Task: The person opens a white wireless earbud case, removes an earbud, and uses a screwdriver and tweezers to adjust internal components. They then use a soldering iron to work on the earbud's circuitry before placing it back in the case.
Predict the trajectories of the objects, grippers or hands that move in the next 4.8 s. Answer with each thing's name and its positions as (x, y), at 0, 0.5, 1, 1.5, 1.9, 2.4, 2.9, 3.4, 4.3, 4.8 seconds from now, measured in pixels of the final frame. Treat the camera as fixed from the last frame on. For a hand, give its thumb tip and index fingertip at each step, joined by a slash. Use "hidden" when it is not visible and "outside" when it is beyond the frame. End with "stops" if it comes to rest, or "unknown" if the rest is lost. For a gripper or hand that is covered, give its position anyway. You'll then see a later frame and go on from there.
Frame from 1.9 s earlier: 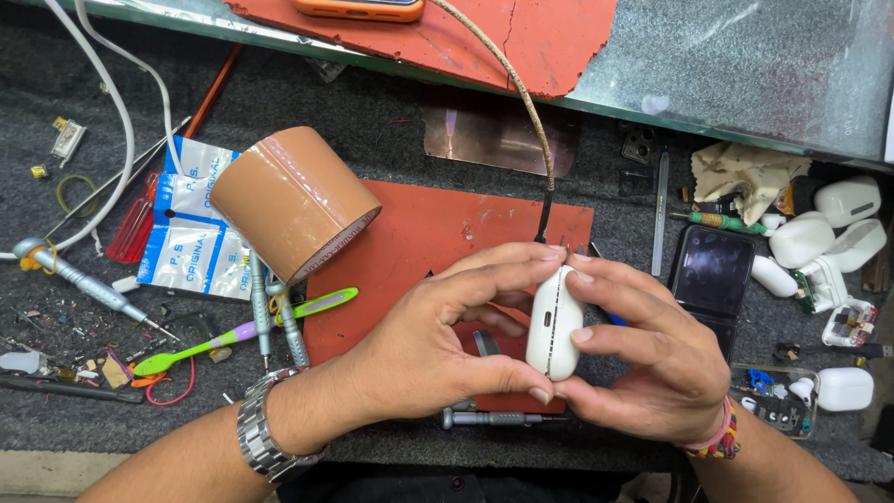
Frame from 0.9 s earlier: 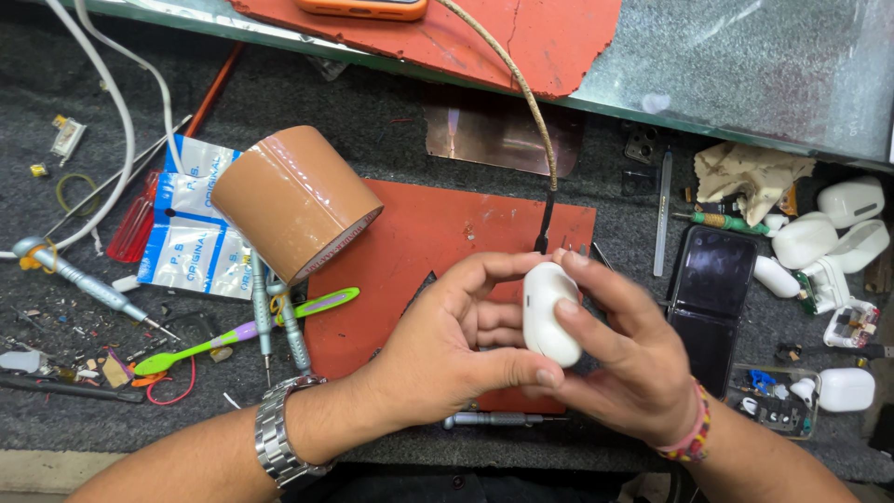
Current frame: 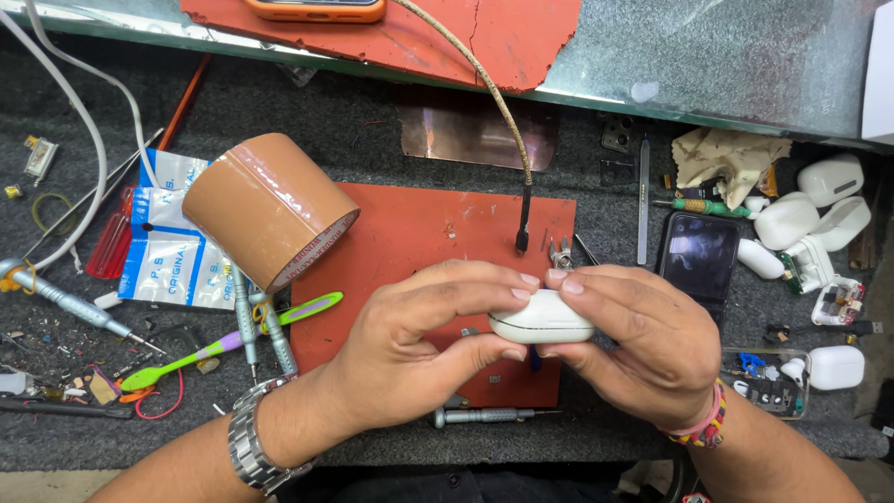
white earbud charging case: (542, 319) (537, 309) (519, 290) (534, 299) (523, 297) (516, 270) (517, 277) (517, 272) (524, 290) (528, 300)
white wireless earbud: hidden hidden hidden (541, 316) (532, 313) (530, 284) (532, 292) (548, 283) (539, 306) (586, 294)
left hand: (514, 357)/(522, 300) (513, 349)/(520, 274) (506, 324)/(514, 249) (493, 313)/(517, 246) (502, 332)/(516, 243) (495, 312)/(493, 218) (497, 321)/(498, 226) (495, 316)/(490, 219) (499, 344)/(490, 228) (497, 354)/(489, 248)
right hand: (543, 348)/(565, 284) (535, 341)/(561, 280) (539, 323)/(542, 270) (590, 287)/(569, 247) (573, 287)/(569, 254) (558, 294)/(572, 270) (546, 299)/(558, 282) (562, 294)/(571, 273) (552, 347)/(567, 289) (555, 314)/(570, 286)

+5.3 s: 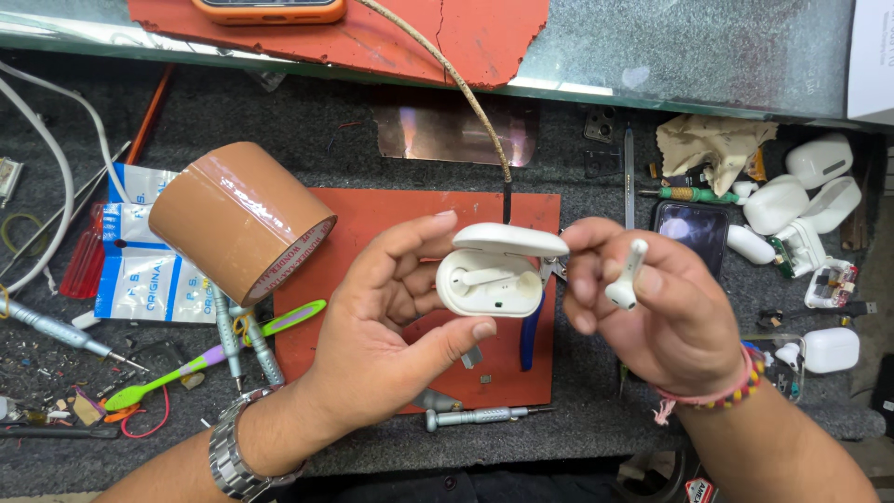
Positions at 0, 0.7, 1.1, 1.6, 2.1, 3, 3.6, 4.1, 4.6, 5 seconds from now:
white earbud charging case: (494, 274) (478, 286) (477, 286) (476, 279) (497, 300) (512, 297) (502, 283) (509, 298) (508, 291) (514, 302)
white wireless earbud: (626, 278) (624, 278) (609, 283) (586, 281) (579, 311) (590, 278) (590, 286) (586, 322) (526, 308) (524, 320)
left hand: (480, 335)/(450, 223) (481, 324)/(452, 226) (481, 320)/(452, 227) (481, 314)/(449, 223) (494, 342)/(470, 225) (489, 352)/(499, 249) (477, 335)/(476, 239) (480, 355)/(480, 260) (484, 348)/(476, 238) (488, 358)/(468, 224)
right hand: (646, 278)/(608, 278) (646, 272)/(606, 280) (633, 275)/(594, 284) (606, 270)/(583, 269) (517, 347)/(511, 290) (576, 295)/(549, 255) (597, 300)/(619, 294) (585, 335)/(610, 330) (545, 325)/(571, 308) (518, 333)/(543, 320)

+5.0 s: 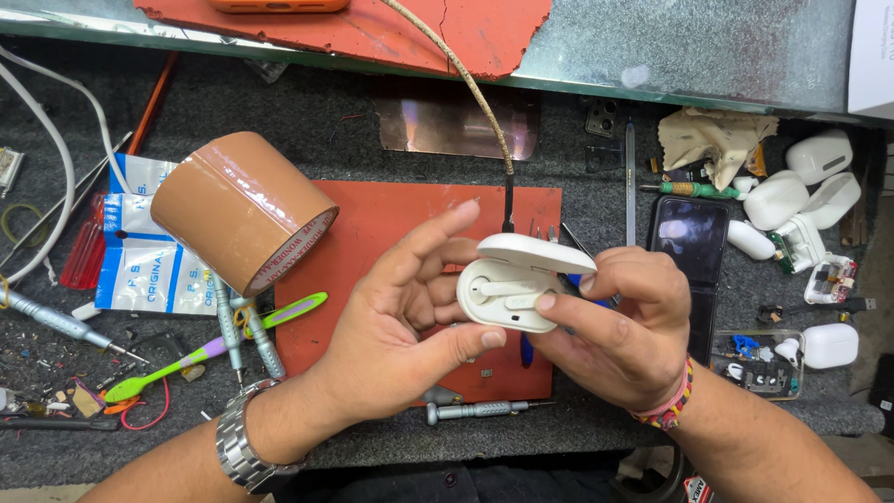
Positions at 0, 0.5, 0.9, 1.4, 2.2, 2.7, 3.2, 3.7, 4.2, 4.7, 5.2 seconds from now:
white earbud charging case: (515, 284) (518, 287) (520, 292) (520, 296) (525, 310) (524, 305) (525, 300) (527, 300) (525, 301) stops
white wireless earbud: (525, 302) (529, 306) (538, 308) (537, 307) (541, 328) (541, 321) (539, 314) (534, 315) (533, 313) (543, 311) (539, 307)
left hand: (490, 338)/(471, 206) (495, 342)/(475, 209) (497, 351)/(471, 222) (496, 351)/(476, 230) (493, 361)/(477, 232) (493, 359)/(478, 244) (498, 355)/(487, 233) (504, 355)/(488, 234) (497, 354)/(483, 232) (499, 352)/(484, 232) (497, 351)/(478, 227)
right hand: (520, 317)/(545, 301) (519, 322)/(549, 310) (527, 325)/(539, 329) (527, 325)/(541, 331) (528, 333)/(550, 348) (529, 325)/(555, 341) (523, 332)/(543, 328) (530, 332)/(545, 322) (523, 323)/(542, 311) (518, 319)/(589, 304) (518, 314)/(626, 281)

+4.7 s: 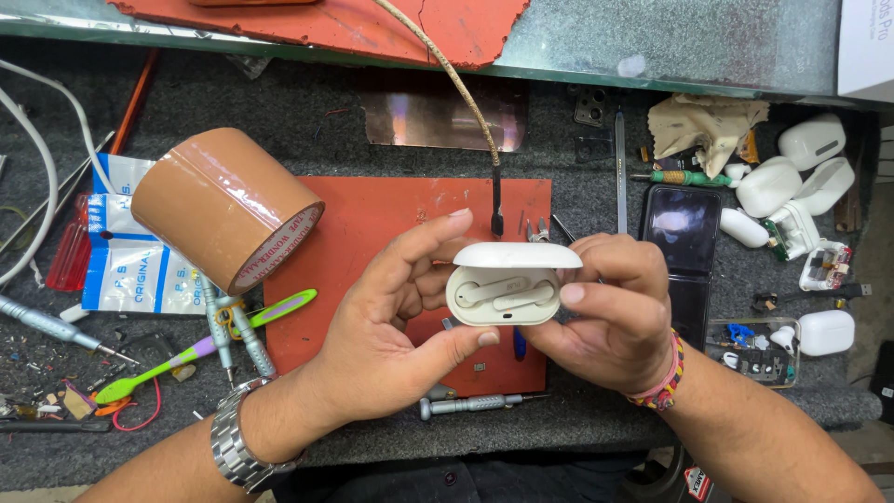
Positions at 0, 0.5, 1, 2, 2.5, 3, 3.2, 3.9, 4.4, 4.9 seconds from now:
white earbud charging case: (508, 285) (505, 281) (502, 286) (500, 289) (498, 288) (495, 282) (487, 270) (483, 271) (488, 275) (489, 276)
white wireless earbud: (525, 298) (521, 294) (520, 300) (517, 303) (514, 302) (513, 296) (557, 272) (567, 279) (538, 302) (504, 292)
left hand: (483, 340)/(464, 219) (481, 339)/(458, 214) (478, 342)/(458, 211) (474, 345)/(450, 210) (473, 345)/(449, 210) (469, 339)/(443, 203) (466, 330)/(433, 193) (461, 330)/(427, 191) (461, 331)/(430, 195) (462, 333)/(432, 196)
right hand: (503, 307)/(569, 289) (503, 303)/(605, 264) (504, 307)/(599, 250) (540, 340)/(620, 283) (533, 319)/(552, 293) (534, 296)/(553, 280) (572, 275)/(573, 259) (591, 280)/(570, 267) (550, 303)/(568, 278) (545, 301)/(564, 275)

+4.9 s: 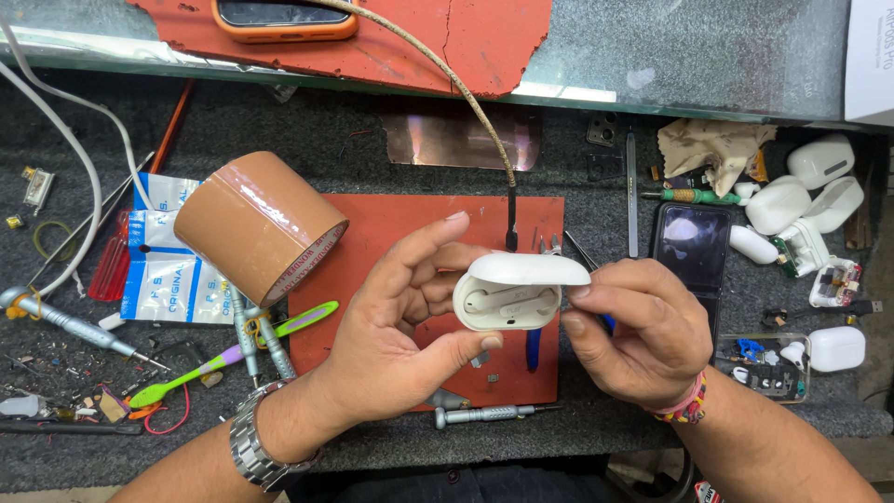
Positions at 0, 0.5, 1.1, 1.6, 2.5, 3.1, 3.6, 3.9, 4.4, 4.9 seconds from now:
white earbud charging case: (514, 291) (512, 288) (506, 285) (493, 308) (460, 398) stops
white wireless earbud: (529, 306) (525, 303) (598, 299) (565, 282) (493, 310) (495, 314) (470, 276) (470, 272) (472, 284) (468, 281)
thin metal pry blade: (479, 359) (479, 359) (479, 359) (479, 359) (479, 359) (479, 359) (479, 359) (466, 352) (491, 338) (522, 321)
left hand: (489, 343)/(464, 217) (487, 340)/(468, 226) (486, 337)/(488, 242) (491, 347)/(497, 289) (483, 319)/(488, 301) (481, 319)/(488, 279) (465, 290)/(467, 243) (471, 291)/(474, 249) (479, 302)/(490, 270) (470, 298)/(482, 261)
right hand: (565, 314)/(584, 290) (544, 309)/(554, 288) (610, 302)/(622, 281) (589, 285)/(575, 270) (520, 308)/(493, 341) (507, 344)/(515, 318) (548, 267)/(552, 257) (467, 371)/(477, 339) (481, 378)/(469, 353) (532, 327)/(529, 313)

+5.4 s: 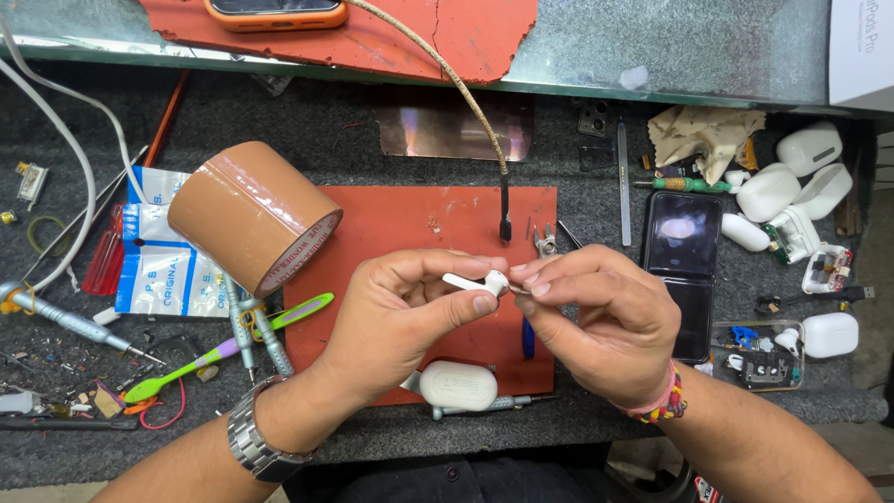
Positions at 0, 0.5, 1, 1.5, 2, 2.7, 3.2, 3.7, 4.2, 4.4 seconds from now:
thin metal pry blade: (520, 291) (515, 292) (511, 312) (505, 296) (503, 295) (522, 285) (486, 312) hidden hidden hidden
left hand: (482, 305)/(491, 268) (481, 305)/(491, 271) (488, 318)/(495, 291) (485, 316)/(490, 281) (483, 317)/(490, 285) (475, 297)/(481, 236) (478, 301)/(467, 253) (487, 313)/(477, 242) (484, 316)/(478, 237) (486, 317)/(480, 244)
right hand: (525, 302)/(540, 294) (518, 301)/(536, 298) (512, 318)/(533, 312) (511, 308)/(530, 297) (511, 304)/(526, 296) (522, 299)/(528, 280) (507, 303)/(504, 271) (523, 306)/(510, 278) (524, 307)/(522, 280) (523, 312)/(528, 283)

